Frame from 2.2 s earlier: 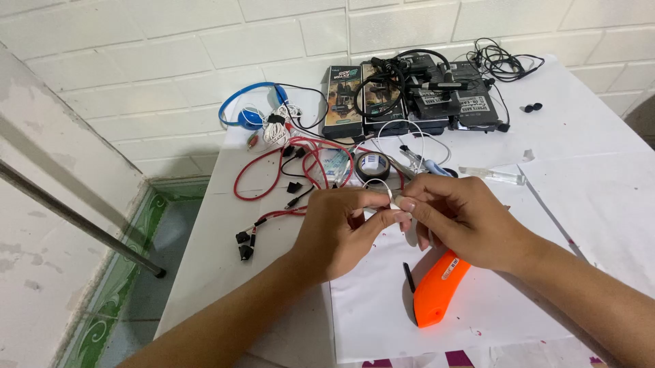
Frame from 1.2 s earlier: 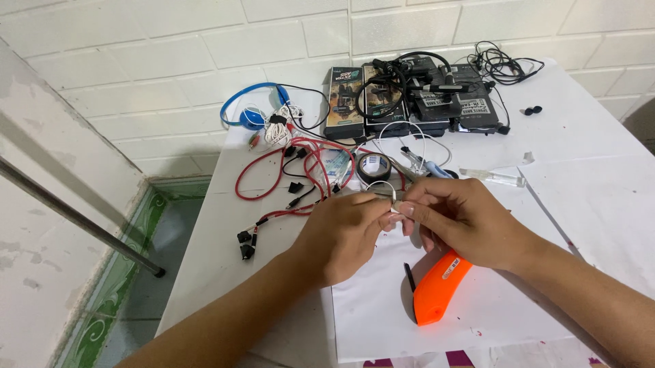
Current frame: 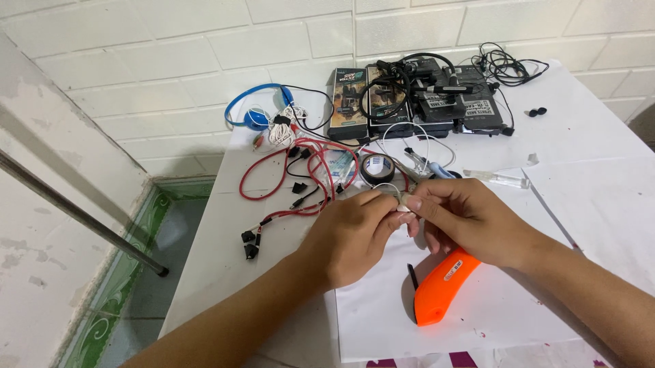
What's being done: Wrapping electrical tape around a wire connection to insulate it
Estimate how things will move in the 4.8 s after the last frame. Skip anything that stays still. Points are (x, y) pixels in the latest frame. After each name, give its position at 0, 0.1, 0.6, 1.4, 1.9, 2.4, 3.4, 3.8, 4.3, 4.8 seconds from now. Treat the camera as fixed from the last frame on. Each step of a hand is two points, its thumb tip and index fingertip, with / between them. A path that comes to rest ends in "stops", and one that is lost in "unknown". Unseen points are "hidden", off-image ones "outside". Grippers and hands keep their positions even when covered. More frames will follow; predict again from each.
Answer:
white earphone cable: (401, 204) (401, 204) (402, 200) (409, 204) (407, 206) (410, 206) (408, 205) (407, 203) (384, 190) (385, 201)
left hand: (406, 216)/(395, 219) (406, 213)/(394, 214) (408, 217)/(402, 210) (412, 222)/(409, 215) (403, 216)/(401, 220) (408, 212)/(404, 189) (404, 212)/(404, 202) (404, 210)/(405, 197) (377, 201)/(375, 189) (381, 211)/(377, 202)
right hand: (412, 204)/(410, 230) (411, 203)/(410, 228) (410, 210)/(410, 220) (407, 203)/(416, 206) (414, 204)/(405, 196) (416, 201)/(411, 203) (415, 206)/(419, 210) (415, 203)/(418, 209) (414, 187)/(401, 161) (398, 201)/(401, 184)

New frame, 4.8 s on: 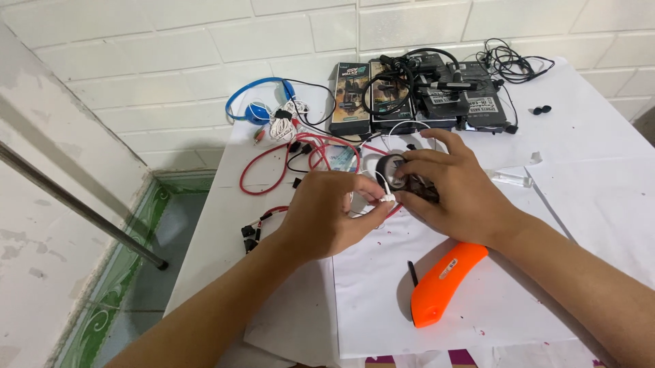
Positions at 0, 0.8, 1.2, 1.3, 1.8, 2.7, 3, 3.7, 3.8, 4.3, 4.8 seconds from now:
white earphone cable: (388, 196) (397, 189) (397, 189) (396, 188) (398, 189) (410, 192) (420, 177) (421, 168) (420, 168) (433, 157) (449, 147)
black electrical tape roll: (392, 171) (456, 201) (453, 218) (451, 219) (451, 220) (447, 215) (455, 207) (447, 208) (443, 207) (430, 198) (439, 204)
left hand: (384, 206)/(380, 197) (390, 199)/(387, 188) (391, 200)/(389, 188) (388, 197)/(390, 185) (394, 196)/(395, 183) (404, 201)/(403, 197) (412, 203)/(410, 174) (450, 240)/(441, 185) (446, 233)/(437, 180) (437, 224)/(410, 175) (442, 234)/(426, 163)
right hand: (401, 197)/(404, 180) (426, 194)/(422, 177) (419, 193)/(408, 217) (416, 193)/(397, 206) (410, 203)/(394, 193) (403, 208)/(406, 217) (416, 188)/(415, 199) (426, 166)/(414, 183) (426, 165)/(414, 180) (437, 156)/(439, 171) (446, 151)/(456, 157)

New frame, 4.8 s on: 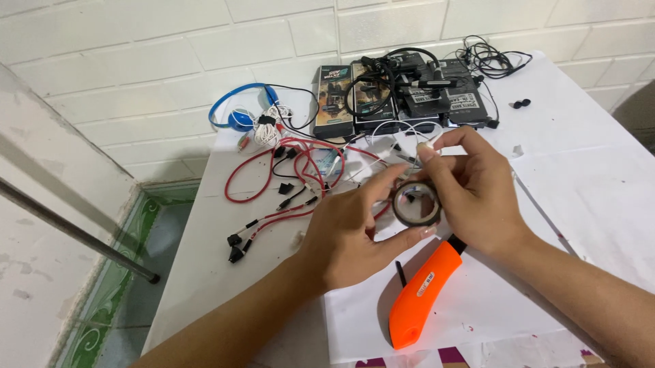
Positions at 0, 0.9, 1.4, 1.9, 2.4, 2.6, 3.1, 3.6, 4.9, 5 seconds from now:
white earphone cable: (425, 146) (430, 145) (420, 150) (416, 152) (410, 157) (412, 158) (421, 151) (429, 149) (437, 143) (442, 142)
black electrical tape roll: (416, 204) (422, 212) (429, 219) (432, 227) (427, 216) (427, 220) (429, 213) (430, 193) (436, 200) (438, 200)
left hand: (421, 233)/(402, 163) (433, 239)/(430, 179) (430, 240)/(440, 194) (423, 257)/(429, 198) (419, 228)/(419, 186) (412, 215)/(420, 190) (431, 247)/(422, 184) (425, 212)/(416, 189) (434, 220)/(422, 185) (431, 218)/(421, 192)
right hand: (422, 151)/(432, 156) (425, 149)/(432, 158) (422, 148)/(425, 164) (418, 153)/(417, 170) (410, 161)/(415, 173) (410, 164)/(416, 175) (418, 155)/(423, 169) (424, 150)/(419, 166) (438, 144)/(431, 161) (442, 144)/(433, 160)

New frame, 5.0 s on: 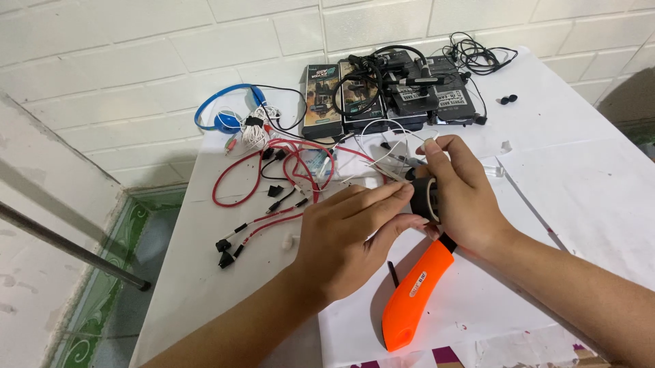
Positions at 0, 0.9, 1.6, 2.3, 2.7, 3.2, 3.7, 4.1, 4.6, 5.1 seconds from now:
black electrical tape roll: (426, 199) (418, 212) (417, 206) (418, 206) (416, 208) (412, 213) (421, 201) (417, 203) (416, 205) (414, 208)
left hand: (419, 219)/(408, 193) (413, 219)/(402, 207) (413, 215)/(403, 209) (413, 218)/(404, 193) (402, 204)/(401, 203) (391, 203)/(394, 208) (416, 216)/(409, 191) (413, 214)/(406, 203) (416, 218)/(403, 218) (401, 204)/(401, 208)
right hand: (429, 143)/(421, 159) (423, 150)/(422, 162) (426, 147)/(424, 161) (426, 147)/(425, 159) (425, 147)/(425, 161) (418, 150)/(419, 162) (436, 141)/(428, 152) (433, 143)/(426, 154) (428, 146)/(423, 156) (426, 147)/(424, 159)

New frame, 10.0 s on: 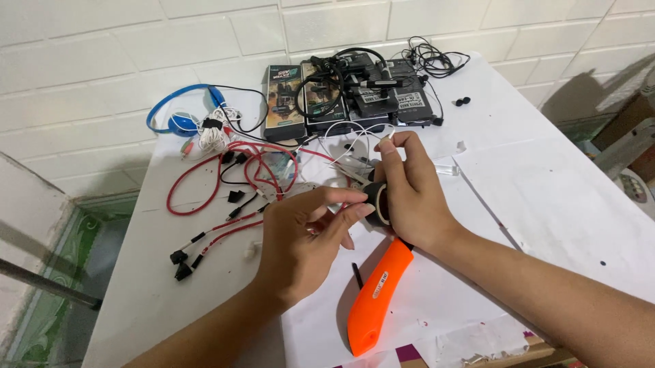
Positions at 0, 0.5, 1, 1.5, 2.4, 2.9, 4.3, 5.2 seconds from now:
white earphone cable: (389, 137) (384, 138) (393, 132) (391, 132) (391, 138) (379, 144) (352, 169) (346, 186)
black electrical tape roll: (377, 203) (371, 207) (374, 201) (376, 202) (382, 194) (380, 200) (388, 224) (396, 224)
left hand: (366, 210)/(366, 203) (355, 204)/(357, 207) (357, 202)/(358, 208) (365, 210)/(362, 199) (363, 184)/(357, 173) (374, 193)/(375, 191) (368, 196)/(365, 192) (361, 197)/(346, 179)
right hand: (384, 144)/(382, 155) (379, 147)/(383, 158) (388, 140)/(388, 150) (387, 140)/(384, 153) (391, 137)/(380, 157) (377, 146)/(376, 166) (358, 163)/(361, 185) (350, 179)/(363, 204)

